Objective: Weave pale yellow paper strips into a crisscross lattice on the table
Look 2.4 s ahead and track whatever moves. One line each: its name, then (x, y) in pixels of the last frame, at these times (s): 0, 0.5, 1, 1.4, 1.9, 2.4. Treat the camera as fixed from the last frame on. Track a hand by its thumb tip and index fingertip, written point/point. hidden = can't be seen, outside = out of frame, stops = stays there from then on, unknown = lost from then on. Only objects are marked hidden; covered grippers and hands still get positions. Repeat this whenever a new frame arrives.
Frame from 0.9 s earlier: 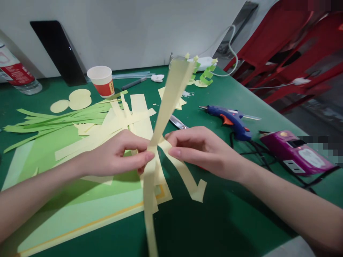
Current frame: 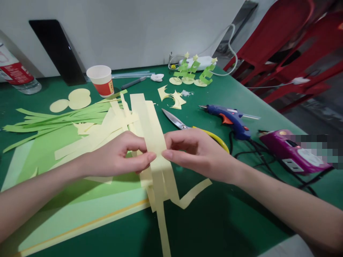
left hand: (155, 157)/(140, 175) (153, 163)/(151, 176) (151, 153)/(142, 171) (150, 154)/(140, 170) (154, 156)/(141, 175) (152, 152)/(139, 170)
right hand: (158, 159)/(177, 163) (161, 162)/(178, 165) (160, 158)/(176, 165) (161, 153)/(177, 164) (160, 153)/(174, 162) (164, 151)/(182, 162)

